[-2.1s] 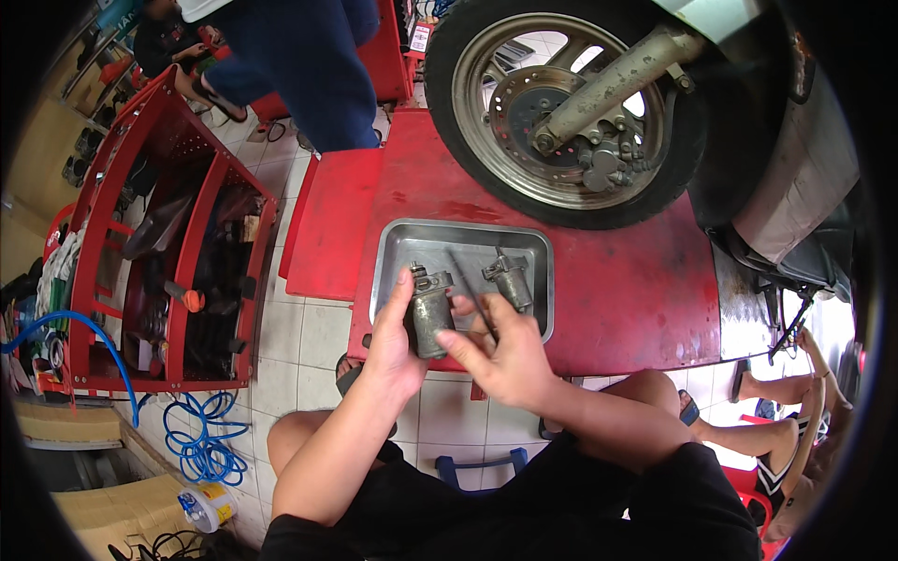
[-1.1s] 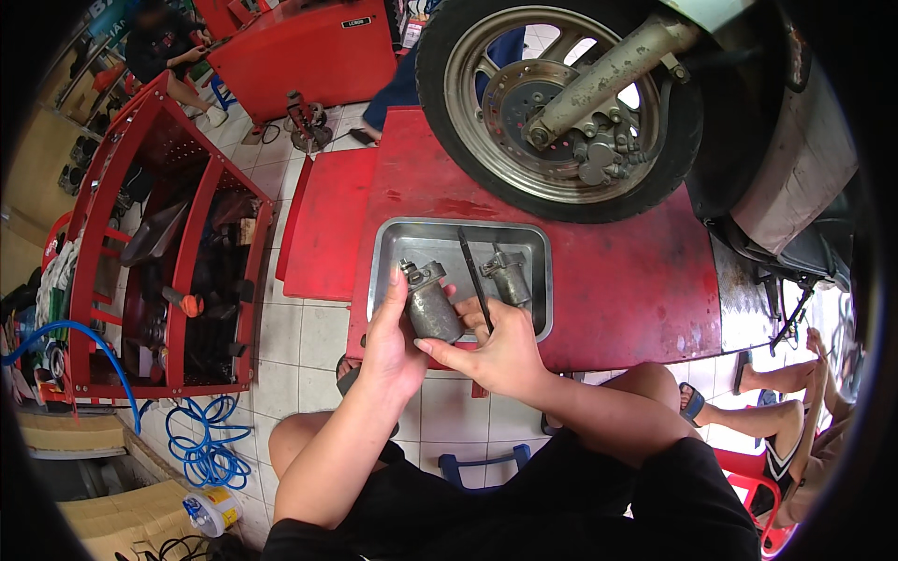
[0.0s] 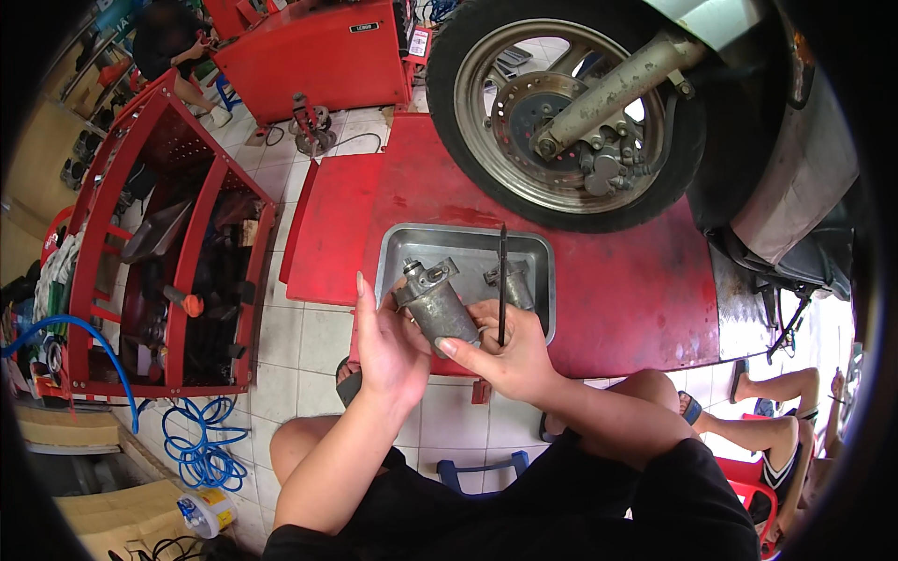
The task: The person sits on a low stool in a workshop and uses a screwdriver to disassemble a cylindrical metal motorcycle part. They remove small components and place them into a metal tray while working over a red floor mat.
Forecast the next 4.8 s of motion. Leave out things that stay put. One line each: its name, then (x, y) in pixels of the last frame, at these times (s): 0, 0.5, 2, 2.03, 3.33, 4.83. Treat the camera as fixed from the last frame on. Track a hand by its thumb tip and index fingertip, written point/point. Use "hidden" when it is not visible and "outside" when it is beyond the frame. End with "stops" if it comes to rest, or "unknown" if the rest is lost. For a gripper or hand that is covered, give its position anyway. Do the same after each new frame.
cylindrical metal starter motor: (439, 309) (427, 324) (370, 302) (380, 305) (457, 358) (459, 365)
long black screwdriver shaft: (502, 286) (469, 308) (503, 249) (510, 232) (479, 330) (476, 365)
left hand: (353, 277)/(423, 271) (367, 285)/(420, 289) (311, 255)/(360, 261) (323, 256)/(371, 264) (444, 297)/(448, 303) (445, 301)/(454, 308)
right hand: (446, 351)/(459, 324) (438, 360)/(451, 329) (456, 275)/(462, 264) (462, 276)/(470, 265) (478, 348)/(489, 325) (484, 348)/(485, 334)

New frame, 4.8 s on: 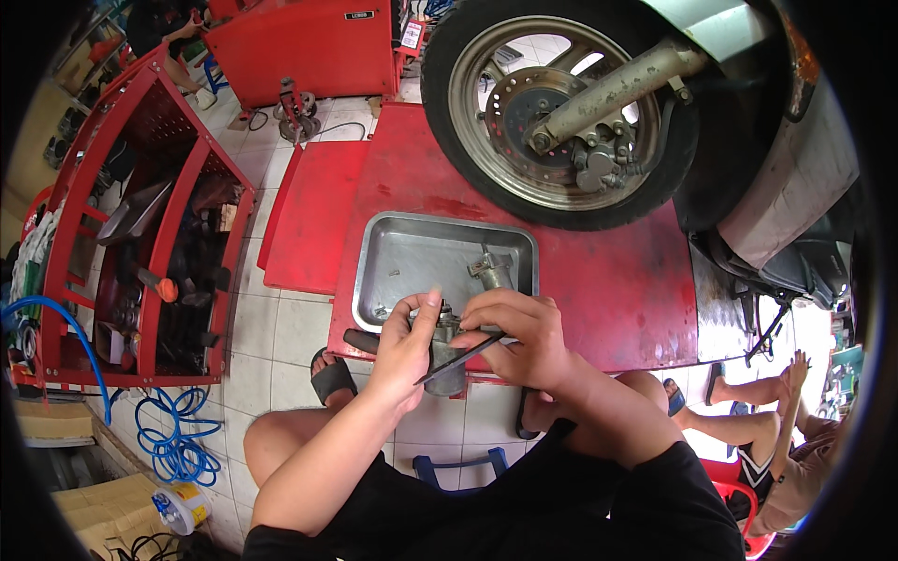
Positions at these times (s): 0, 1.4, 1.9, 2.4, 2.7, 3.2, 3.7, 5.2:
cylindrical metal starter motor: (445, 356) (451, 362) (447, 357) (453, 366) (454, 372) (452, 375) (438, 353) (440, 356)
long black screwdriver shaft: (463, 356) (519, 301) (525, 281) (504, 380) (515, 389) (508, 400) (522, 264) (480, 251)
left hand: (432, 291)/(439, 299) (430, 291)/(457, 294) (425, 293)/(451, 306) (438, 299)/(461, 308) (438, 301)/(463, 310) (440, 305)/(464, 315) (419, 293)/(448, 304) (418, 296)/(445, 315)
right hand: (470, 339)/(473, 325) (506, 310)/(494, 283) (506, 288)/(480, 293) (466, 362)/(472, 337) (468, 366)/(476, 346) (468, 369)/(474, 352) (504, 284)/(490, 278) (492, 306)/(478, 299)

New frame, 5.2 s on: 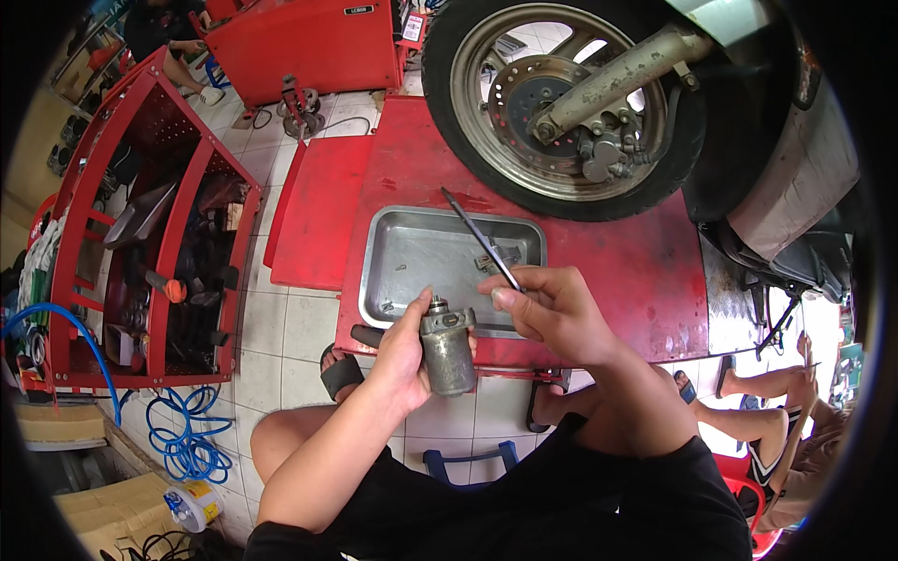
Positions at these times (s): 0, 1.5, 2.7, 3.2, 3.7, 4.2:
long black screwdriver shaft: (485, 244) (464, 319) (477, 325) stops
left hand: (424, 291)/(452, 310) (438, 296)/(450, 303) stops
right hand: (499, 301)/(484, 293) (471, 351)/(477, 328) (468, 356)/(476, 334) stops

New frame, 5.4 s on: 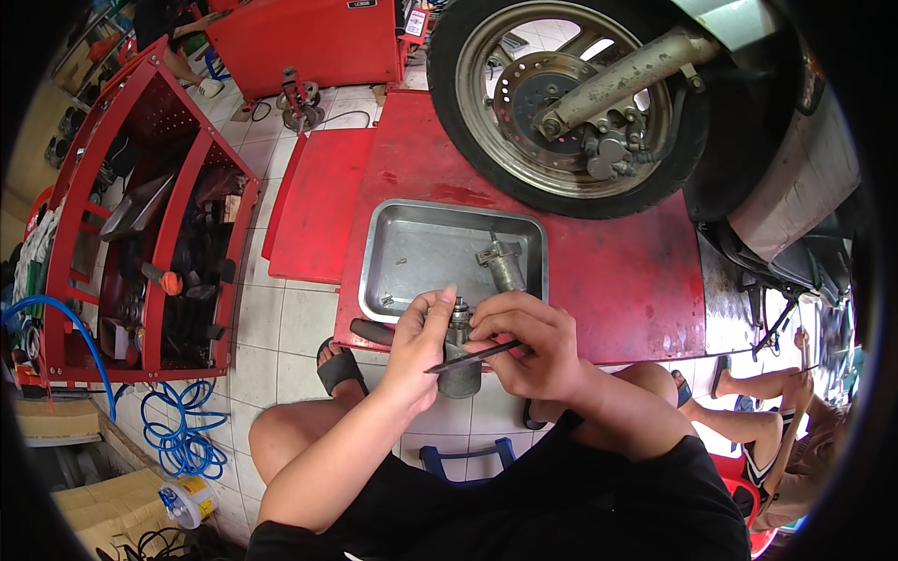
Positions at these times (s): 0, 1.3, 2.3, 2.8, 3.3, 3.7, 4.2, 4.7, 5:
long black screwdriver shaft: (477, 356) (451, 338) (504, 417) (504, 398) (512, 381) (510, 408) (502, 409) (512, 410) (510, 404)
left hand: (445, 287)/(456, 298) (442, 285)/(448, 294) (449, 295)/(477, 291) (450, 293)/(474, 291) (451, 292)/(473, 291) (450, 293)/(470, 289) (454, 292)/(474, 289) (449, 291)/(468, 289) (447, 291)/(466, 290)
right hand: (478, 347)/(482, 332) (477, 343)/(480, 322) (472, 367)/(485, 342) (469, 367)/(480, 337) (468, 364)/(481, 335) (479, 361)/(483, 346) (480, 358)/(487, 339) (475, 361)/(482, 334) (474, 366)/(479, 327)

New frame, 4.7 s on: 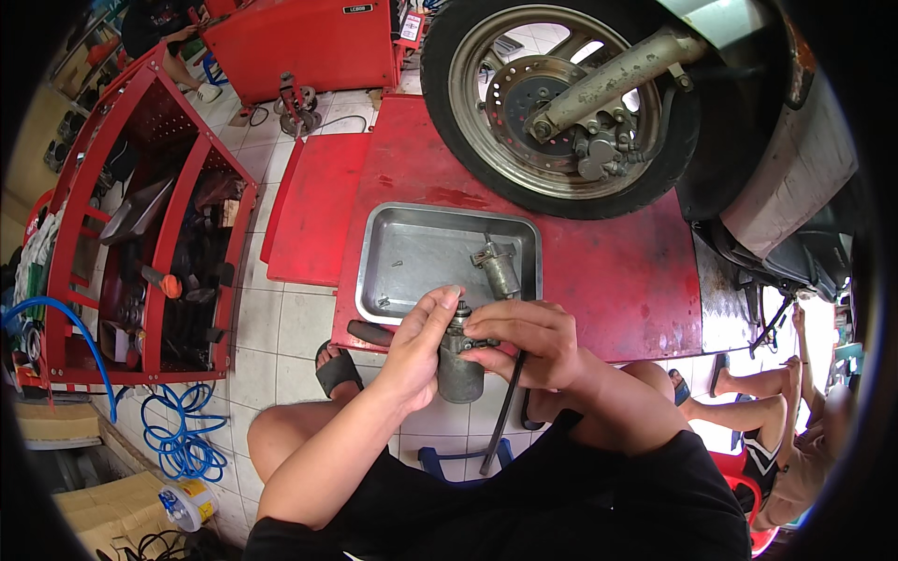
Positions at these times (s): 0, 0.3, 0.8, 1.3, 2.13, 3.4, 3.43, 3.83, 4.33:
cylindrical metal starter motor: (460, 359) (459, 360) (437, 328) (453, 345) (457, 351) (454, 344) (453, 343) (445, 335) (447, 332)
long black screwdriver shaft: (505, 407) (503, 401) (528, 268) (575, 259) (572, 276) (570, 304) (572, 303) stops
left hand: (443, 292)/(462, 290) (441, 291)/(460, 290) (405, 267)/(439, 291) (439, 287)/(452, 301) (446, 293)/(458, 309) (448, 293)/(455, 302) (448, 293)/(454, 301) (450, 294)/(439, 285) (452, 294)/(438, 279)
right hand: (469, 360)/(474, 332) (467, 364)/(472, 326) (526, 246)/(511, 244) (558, 273)/(551, 260) (539, 289)/(543, 252) (516, 315)/(503, 314) (516, 314)/(504, 315) (524, 310)/(509, 309) (529, 305)/(516, 305)

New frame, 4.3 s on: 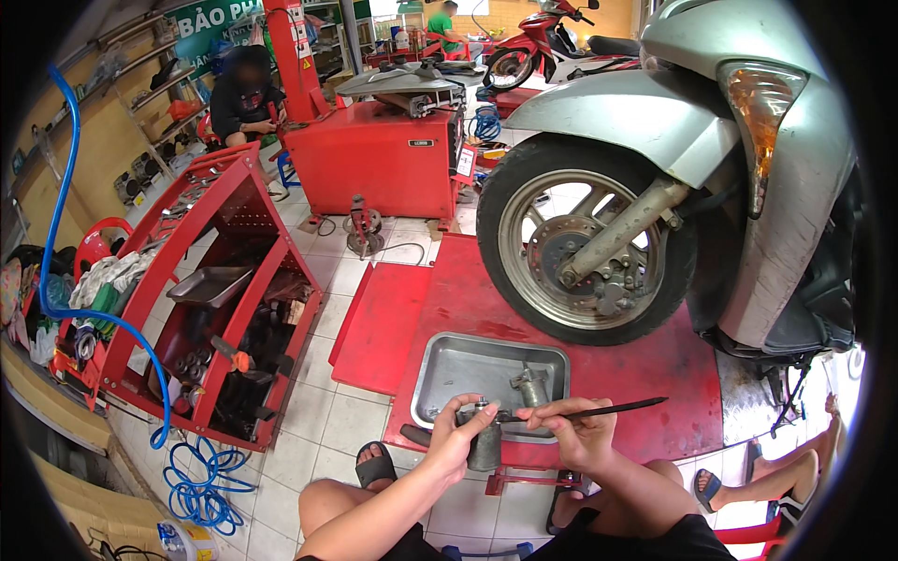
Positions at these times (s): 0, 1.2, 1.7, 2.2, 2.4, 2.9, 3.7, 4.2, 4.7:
cylindrical metal starter motor: (484, 438) (475, 429) (434, 403) (380, 366) (384, 374) (414, 390) (472, 410) (472, 416) (487, 416)
long black screwdriver shaft: (586, 411) (609, 387) (523, 393) (458, 373) (460, 375) (499, 370) (511, 376) (519, 382) (529, 384)
left hand: (491, 407)/(481, 396) (479, 395)/(471, 388) (409, 354)/(439, 367) (338, 328)/(383, 328) (334, 330)/(391, 327) (381, 352)/(418, 363) (441, 376)/(473, 378) (441, 393)/(468, 377) (458, 400)/(476, 381)
right hand: (549, 413)/(539, 414) (573, 389)/(561, 384) (527, 404)/(537, 400) (455, 391)/(458, 378) (456, 388)/(458, 378) (484, 399)/(484, 396) (497, 401)/(501, 398) (493, 403)/(490, 408) (505, 400)/(503, 403)

